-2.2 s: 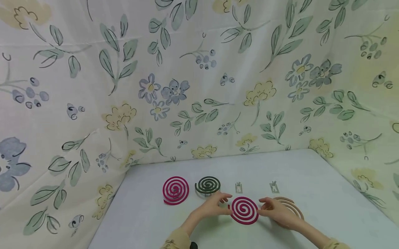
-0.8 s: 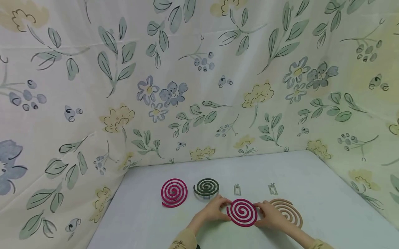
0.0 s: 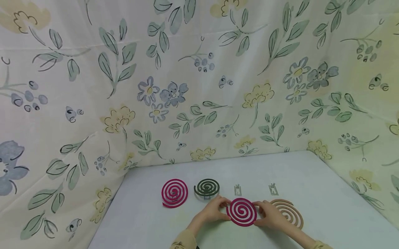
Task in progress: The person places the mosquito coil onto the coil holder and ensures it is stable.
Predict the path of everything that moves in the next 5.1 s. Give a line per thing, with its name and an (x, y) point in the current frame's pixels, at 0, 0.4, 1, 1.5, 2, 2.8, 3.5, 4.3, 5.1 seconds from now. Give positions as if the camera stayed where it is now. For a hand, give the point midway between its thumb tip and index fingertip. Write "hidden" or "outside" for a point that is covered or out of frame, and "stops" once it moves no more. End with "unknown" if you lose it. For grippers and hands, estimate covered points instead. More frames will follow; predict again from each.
magenta mosquito coil: (242, 212) (242, 210) (242, 202) (242, 185) (239, 174) (238, 174) (240, 179) (240, 182) (239, 182)
left hand: (231, 213) (231, 212) (232, 205) (231, 188) (230, 177) (227, 178) (231, 186) (233, 191) (232, 190)
right hand: (253, 216) (253, 214) (254, 203) (256, 187) (253, 177) (252, 178) (252, 182) (250, 186) (249, 188)

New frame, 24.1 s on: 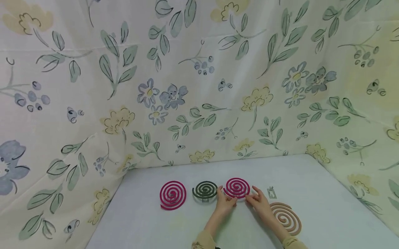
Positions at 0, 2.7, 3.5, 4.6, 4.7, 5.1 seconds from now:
tan mosquito coil: (284, 219) (280, 220) (276, 218) (271, 212) (271, 210) (273, 203)
left hand: (229, 193) (265, 220) (261, 210) (260, 210) (259, 209) (260, 203)
right hand: (250, 193) (294, 218) unknown

